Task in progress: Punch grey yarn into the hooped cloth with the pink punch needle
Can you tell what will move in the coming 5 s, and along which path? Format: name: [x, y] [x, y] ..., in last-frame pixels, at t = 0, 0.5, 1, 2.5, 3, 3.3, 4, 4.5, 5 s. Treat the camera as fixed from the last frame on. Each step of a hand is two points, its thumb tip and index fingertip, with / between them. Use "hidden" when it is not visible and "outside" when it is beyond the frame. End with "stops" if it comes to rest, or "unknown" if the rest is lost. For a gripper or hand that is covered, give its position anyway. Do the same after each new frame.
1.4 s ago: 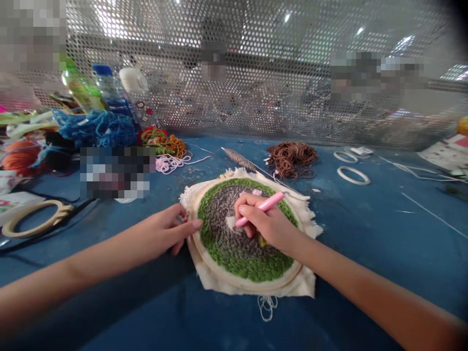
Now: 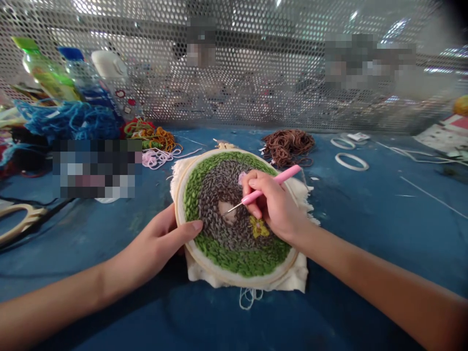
pink punch needle: [269, 185] [268, 181] [262, 198] [265, 196] [277, 190] [276, 194] [267, 226] [266, 225] [260, 232]
left hand: [208, 228]/[209, 208] [188, 173]/[188, 184] [308, 179]/[300, 190] unknown
right hand: [248, 185]/[251, 198] [250, 178]/[251, 188] [249, 185]/[254, 200] [243, 192]/[247, 207] [259, 192]/[258, 200] [256, 197]/[256, 208] [239, 216]/[239, 223] [238, 214]/[237, 219] [234, 210]/[231, 216]

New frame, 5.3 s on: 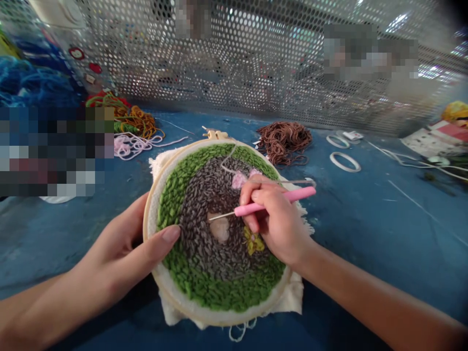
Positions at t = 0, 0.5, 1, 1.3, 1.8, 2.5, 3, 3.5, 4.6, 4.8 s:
embroidery hoop with stitched cloth: [222, 232] [222, 232] [223, 231] [223, 232] [223, 233] [224, 233] [224, 236] [238, 262] stops
pink punch needle: [272, 202] [269, 197] [274, 198] [271, 202] [256, 219] [281, 194] [265, 221] [287, 249] [292, 251] [291, 251]
grey yarn wound on a stick: [232, 139] [232, 139] [232, 139] [232, 139] [232, 139] [232, 139] [232, 139] [232, 139] [232, 139] [237, 113]
left hand: [182, 231]/[187, 184] [179, 229]/[187, 185] [181, 233]/[186, 190] [184, 232]/[189, 191] [181, 233]/[186, 191] [183, 230]/[188, 189] [186, 234]/[193, 212] [178, 195]/[167, 197] [231, 154]/[226, 150] [232, 128]/[232, 118]
right hand: [249, 195]/[248, 217] [244, 192]/[242, 205] [249, 193]/[247, 205] [240, 199]/[234, 211] [229, 210]/[224, 218] [255, 192]/[251, 206] [229, 218]/[227, 229] [245, 247]/[246, 257] [248, 244]/[249, 256] [247, 244]/[246, 253]

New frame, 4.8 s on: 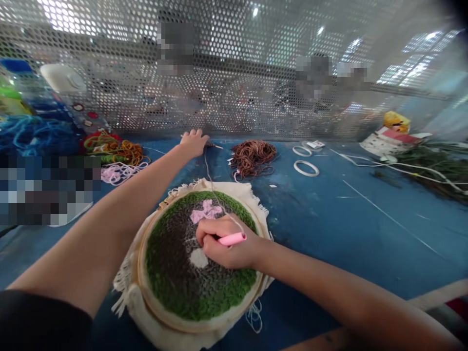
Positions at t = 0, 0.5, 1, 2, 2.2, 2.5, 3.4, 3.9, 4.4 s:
pink punch needle: [228, 241] [228, 226] [230, 240] stops
grey yarn wound on a stick: [203, 143] [173, 131] [151, 156] [157, 160] [148, 157] [142, 143] [160, 165] [166, 176] hidden
left hand: [209, 151]/[209, 142] [199, 131]/[198, 134] [189, 127]/[186, 154] [191, 153]/[192, 162] [178, 159]/[169, 164] [168, 138]/[167, 147] [196, 137]/[191, 149] [201, 177]/[191, 175] unknown
right hand: [208, 243]/[207, 249] [202, 241]/[210, 244] [255, 159]/[254, 162] [236, 147]/[228, 148] [252, 133]/[257, 142] [278, 106]/[286, 113] [177, 175]/[177, 149] [273, 85]/[262, 100] [311, 96]/[303, 90]

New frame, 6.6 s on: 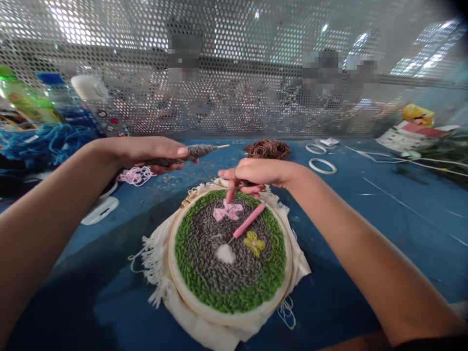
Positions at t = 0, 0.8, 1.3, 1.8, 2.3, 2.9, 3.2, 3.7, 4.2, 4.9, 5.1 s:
grey yarn wound on a stick: [173, 157] [135, 125] [182, 148] [181, 197] [160, 246] [145, 225] [162, 200] [167, 187] [160, 180] [175, 198] [169, 190]
right hand: [214, 174]/[230, 201] [227, 139]/[231, 140] [209, 160]/[210, 159] [224, 158]/[219, 143] [214, 168]/[210, 184] unknown

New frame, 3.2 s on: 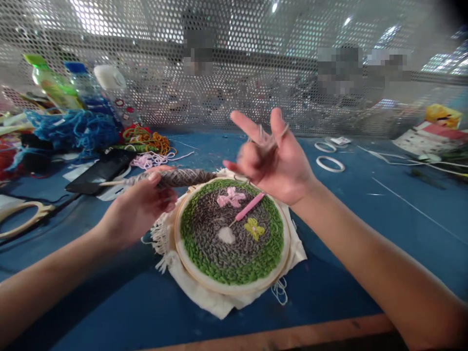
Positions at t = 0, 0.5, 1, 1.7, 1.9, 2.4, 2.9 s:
grey yarn wound on a stick: [172, 178] [176, 168] [171, 161] [184, 179] [179, 171] [194, 199] [175, 187]
left hand: [166, 174]/[171, 174] [167, 175]/[170, 162] [158, 170]/[164, 158] [162, 180]/[168, 170] [149, 169]/[162, 161] [152, 173]/[170, 179] [128, 166]/[151, 168]
right hand: [263, 111]/[227, 121] [240, 143]/[214, 162] [252, 162]/[248, 192] [257, 153]/[228, 143] [230, 185]/[224, 182] [241, 169]/[224, 149] [260, 139]/[240, 140]

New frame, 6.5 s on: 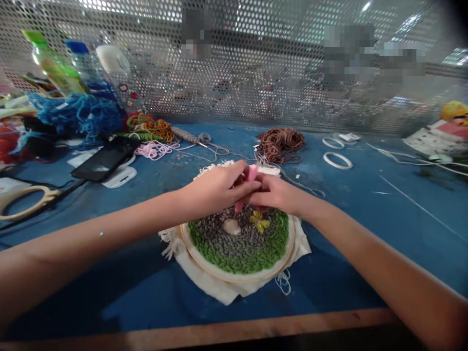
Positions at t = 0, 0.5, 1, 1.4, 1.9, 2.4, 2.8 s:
embroidery hoop with stitched cloth: [236, 228] [237, 228] [231, 228] [227, 227] [221, 228] [221, 227] [221, 224]
pink punch needle: [246, 188] [266, 201] [275, 204] [283, 199] [276, 204] [280, 207] [280, 207]
left hand: [257, 185]/[250, 185] [196, 205]/[179, 219] unknown
right hand: [239, 205]/[237, 202] [238, 207]/[242, 216] [246, 208]/[248, 215] [257, 203]/[259, 211] [248, 208]/[250, 217] [253, 208]/[256, 219] [251, 210]/[252, 221]

